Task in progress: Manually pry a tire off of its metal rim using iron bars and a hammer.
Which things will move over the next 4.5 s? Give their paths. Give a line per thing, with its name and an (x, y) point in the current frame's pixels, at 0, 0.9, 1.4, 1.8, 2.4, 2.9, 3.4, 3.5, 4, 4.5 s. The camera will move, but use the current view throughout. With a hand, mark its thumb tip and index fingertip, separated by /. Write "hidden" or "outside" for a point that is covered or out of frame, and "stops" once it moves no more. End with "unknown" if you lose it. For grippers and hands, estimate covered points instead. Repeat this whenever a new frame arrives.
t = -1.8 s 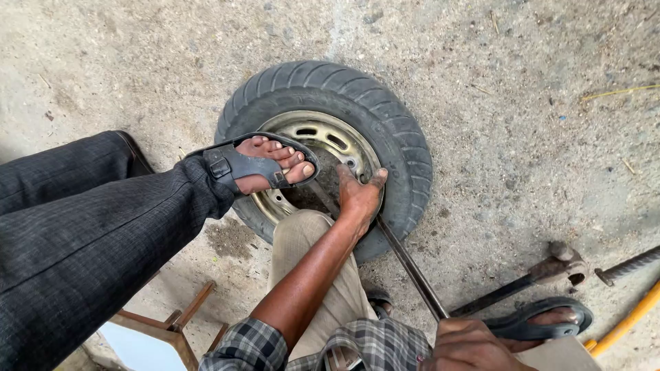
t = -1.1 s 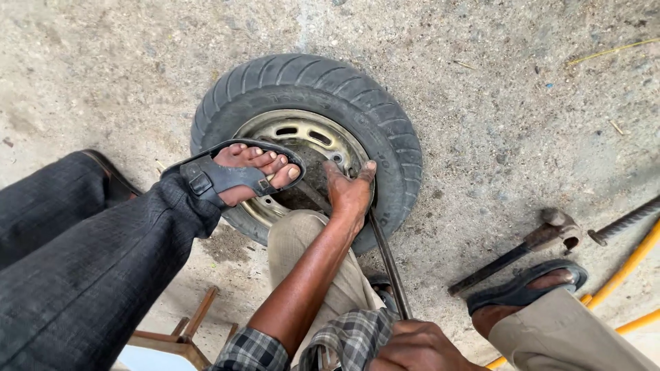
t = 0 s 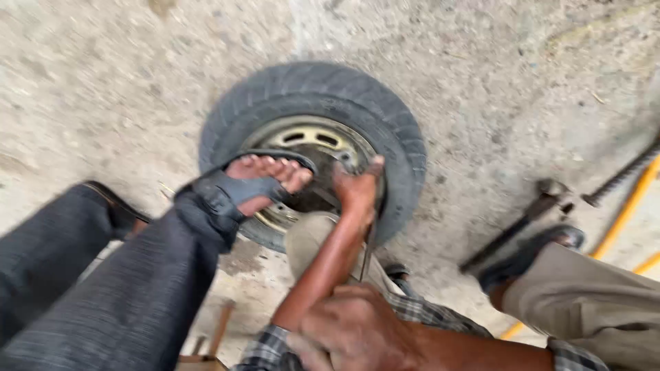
long shiny steel tire iron: (366, 263) (370, 158) (507, 211) (510, 214) (527, 189) (545, 172) (551, 160) (532, 147) (499, 130) (483, 139)
left hand: (371, 163)/(357, 139) (315, 175)/(313, 150) (373, 154)/(356, 150) (407, 168)/(354, 142) (411, 187)/(367, 160) (413, 199)/(368, 174) (408, 174)/(359, 154) (399, 177)/(357, 149) (391, 185)/(359, 166) (403, 203)/(359, 182)
right hand: (297, 347)/(331, 343) (334, 101)/(337, 98) (570, 173)/(547, 178) (589, 197)/(557, 186) (600, 151)/(566, 149) (645, 121)/(623, 120) (625, 155)/(628, 129) (609, 151)/(613, 130) (563, 142)/(578, 124) (540, 150)/(554, 133)

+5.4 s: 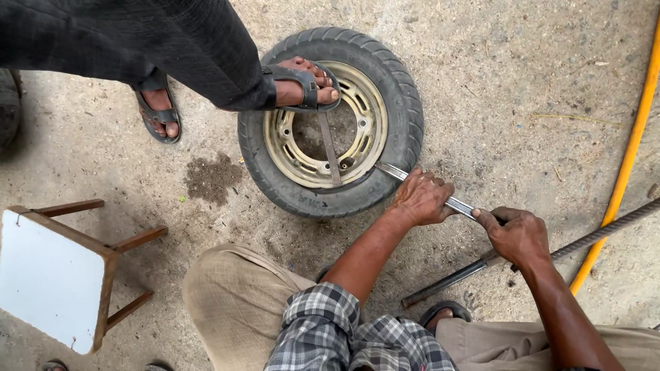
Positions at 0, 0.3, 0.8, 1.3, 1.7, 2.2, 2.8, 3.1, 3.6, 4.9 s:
long shiny steel tire iron: (441, 197) (438, 197) (449, 195) (459, 193) (460, 193) (457, 183) (448, 184) (447, 184) (450, 188) (459, 187)
claw hammer with dark metal handle: (466, 271) (466, 271) (466, 271) (479, 264) (502, 278) (570, 271) (596, 295) (657, 312) (647, 324) (602, 354)
left hand: (454, 213)/(445, 195) (450, 209)/(448, 201) (494, 231)/(484, 214) (514, 224)/(511, 206) (507, 224)/(504, 212) (505, 211)/(491, 203) (493, 206)/(483, 203) (496, 209)/(483, 204) (496, 213)/(485, 208) (501, 215)/(494, 206)
right hand: (474, 218)/(485, 226) (477, 212)/(487, 222) (558, 231)/(551, 238) (470, 260)/(491, 269) (497, 259)/(496, 262) (542, 255)/(590, 238) (571, 280)/(595, 269) (638, 305)/(647, 305) (646, 320)/(627, 326) (558, 311)/(560, 305)

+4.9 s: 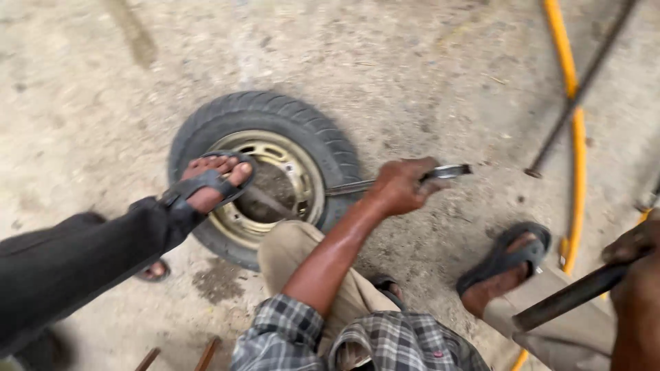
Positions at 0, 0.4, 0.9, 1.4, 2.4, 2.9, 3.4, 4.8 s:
long shiny steel tire iron: (394, 181) (389, 190) (386, 190) (385, 185) (383, 188) (373, 187) (389, 198) (399, 204)
claw hammer with dark metal handle: (619, 273) (626, 321) outside outside (517, 267) (494, 264) (628, 271) (468, 201)
left hand: (447, 186)/(438, 176) (447, 193)/(433, 184) (442, 193)/(431, 185) (437, 191)/(425, 183) (436, 194)/(424, 184) (434, 197)/(430, 189) (429, 202)/(430, 193) (426, 218)/(436, 202)
right hand: (562, 234)/(563, 223) (519, 237)/(539, 212) (635, 273)/(636, 280) outside (577, 254)/(582, 250) (498, 270)/(515, 236) (598, 257)/(616, 246) (452, 207)/(433, 166)

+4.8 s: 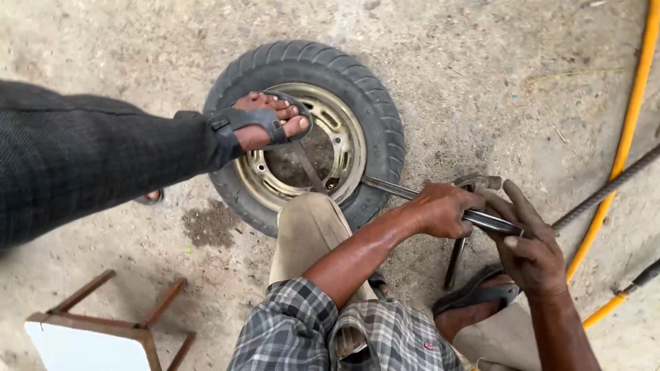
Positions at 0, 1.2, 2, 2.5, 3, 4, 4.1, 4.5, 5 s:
long shiny steel tire iron: (438, 204) (391, 188) (369, 186) (356, 185) (486, 203) (480, 214) (474, 215) (466, 209) (473, 208)
left hand: (463, 227)/(477, 215) (364, 138)/(322, 137) (361, 136)/(330, 120) (327, 161)/(349, 146) (391, 145)/(369, 142) (404, 211)/(338, 202) (407, 213)/(340, 201) (412, 215)/(341, 201) (516, 241)/(527, 198)
right hand: (512, 228)/(501, 182) (413, 243)/(418, 236) unknown

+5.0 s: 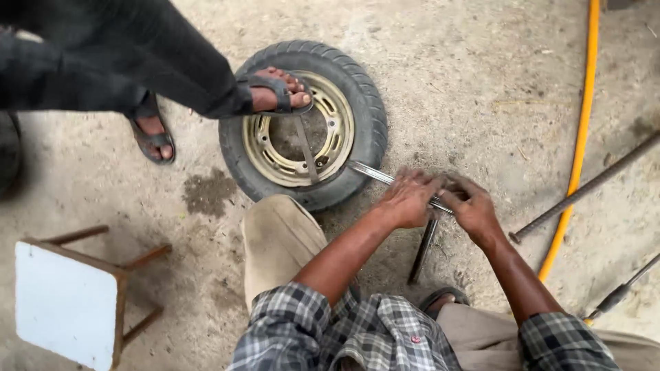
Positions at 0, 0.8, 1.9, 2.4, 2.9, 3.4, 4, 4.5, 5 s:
long shiny steel tire iron: (404, 188) (422, 173) (403, 168) (415, 165) (405, 163) (419, 169) (411, 171) (402, 185) (411, 191)
claw hammer with dark metal handle: (429, 232) (477, 226) (567, 263) (552, 261) (522, 262) (495, 263) (605, 302) (470, 298) (458, 205)
left hand: (436, 212)/(443, 175) (467, 196)/(463, 185) (454, 180)/(450, 174) (455, 182)/(455, 172) (453, 182)/(449, 177) (451, 189)/(444, 183) (445, 188)/(440, 184) (444, 200)/(438, 196) (436, 209)/(437, 203)
right hand: (443, 193)/(450, 183) (465, 220)/(483, 208) (580, 225)/(604, 215) (550, 226)/(565, 220) unknown

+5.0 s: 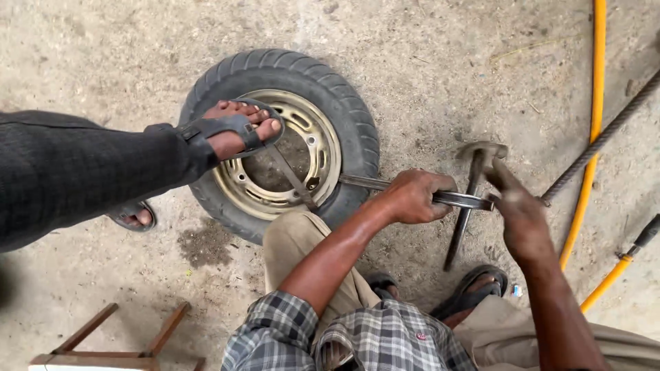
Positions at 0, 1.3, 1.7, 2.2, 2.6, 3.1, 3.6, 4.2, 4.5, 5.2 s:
long shiny steel tire iron: (412, 192) (362, 201) (358, 196) (356, 195) (354, 196) (363, 205) (347, 191) (326, 191) (332, 172) (344, 128)
left hand: (444, 210)/(444, 201) (347, 139)/(318, 144) (350, 140)/(323, 145) (347, 138)/(319, 143) (344, 137)/(318, 146) (342, 131)/(317, 140) (275, 135)/(292, 123) (289, 130)/(290, 120) (302, 132)/(301, 122) (366, 142)/(363, 139)
right hand: (487, 195)/(490, 164) (404, 243)/(394, 243) (385, 255)/(370, 246) (375, 259)/(375, 259) (361, 262)/(366, 259) (365, 268)/(371, 272) (338, 258)/(341, 258) (270, 222)/(271, 212) (205, 170)/(202, 152) (314, 109)/(309, 112)

